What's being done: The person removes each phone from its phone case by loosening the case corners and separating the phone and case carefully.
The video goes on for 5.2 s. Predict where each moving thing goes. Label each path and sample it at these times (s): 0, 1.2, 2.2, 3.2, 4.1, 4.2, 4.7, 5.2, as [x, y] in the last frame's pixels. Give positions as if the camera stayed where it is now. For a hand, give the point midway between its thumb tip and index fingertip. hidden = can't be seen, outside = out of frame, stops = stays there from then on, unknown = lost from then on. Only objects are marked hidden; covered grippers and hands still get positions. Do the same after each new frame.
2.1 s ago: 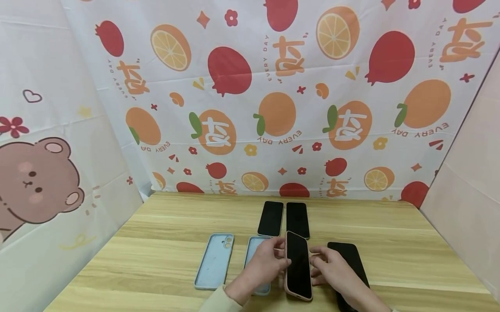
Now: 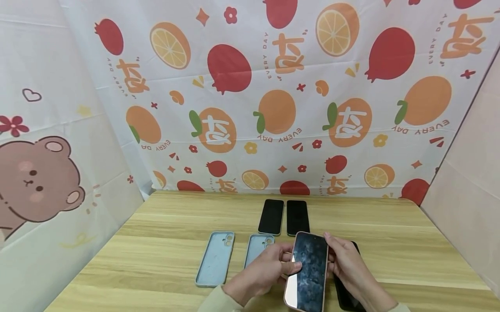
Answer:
black-screened smartphone: [308, 271] [311, 270] [302, 257] [301, 257] [302, 255] [302, 255] [303, 260] [306, 257]
pink phone case: [307, 272] [311, 272] [302, 259] stops
left hand: [293, 259] [293, 261] [283, 248] [283, 249] [284, 253] stops
right hand: [308, 239] [310, 238] [299, 276] [299, 278] [301, 274] [302, 272] [302, 270] [307, 264]

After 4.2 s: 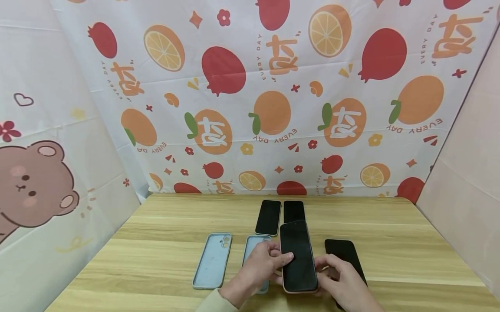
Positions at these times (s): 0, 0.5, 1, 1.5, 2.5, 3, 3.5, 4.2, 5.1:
black-screened smartphone: [298, 256] [299, 260] [302, 257] [303, 253] [327, 231] [329, 219] stops
left hand: [280, 255] [280, 257] [281, 255] [277, 251] [271, 255] [274, 260] [275, 262] [271, 262] [290, 253]
right hand: [298, 272] [299, 270] [304, 265] [305, 259] [326, 237] [328, 225] [329, 222] [332, 221] [339, 231]

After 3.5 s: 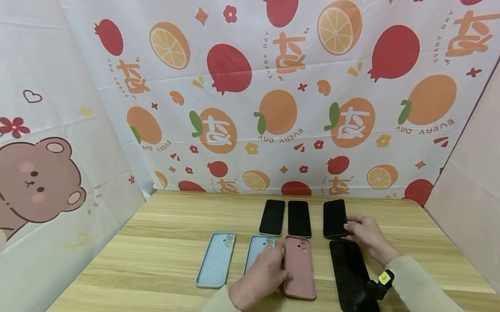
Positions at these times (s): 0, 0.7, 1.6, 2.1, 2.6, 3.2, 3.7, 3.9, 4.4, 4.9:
left hand: [279, 263] [275, 263] [294, 255] [313, 262] [323, 269] [324, 266] [337, 268] [338, 267] [332, 267] [327, 269]
right hand: [335, 223] [337, 223] [344, 233] [353, 252] [348, 262] [347, 263] [347, 263] [346, 263] [347, 257] [340, 253]

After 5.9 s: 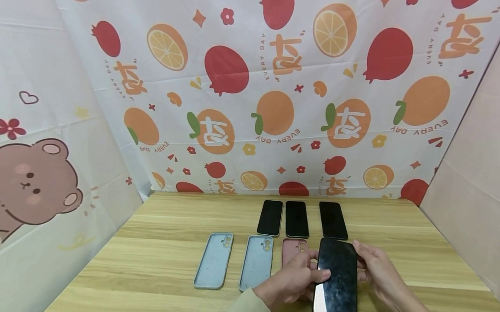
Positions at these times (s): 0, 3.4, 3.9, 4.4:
large black smartphone: [337, 278] [328, 265] [329, 266] [332, 269]
black phone case: [337, 279] [328, 267] stops
left hand: [318, 268] [310, 254] [309, 256] [312, 259]

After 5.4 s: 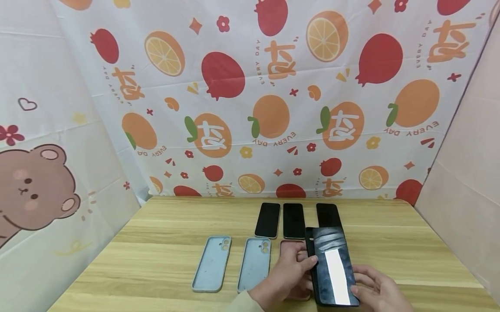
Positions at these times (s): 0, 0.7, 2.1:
large black smartphone: [335, 266] [362, 248] [368, 227]
black phone case: [320, 267] [329, 265] [337, 274]
left hand: [305, 253] [307, 253] [314, 267]
right hand: [338, 280] [366, 259] [371, 233]

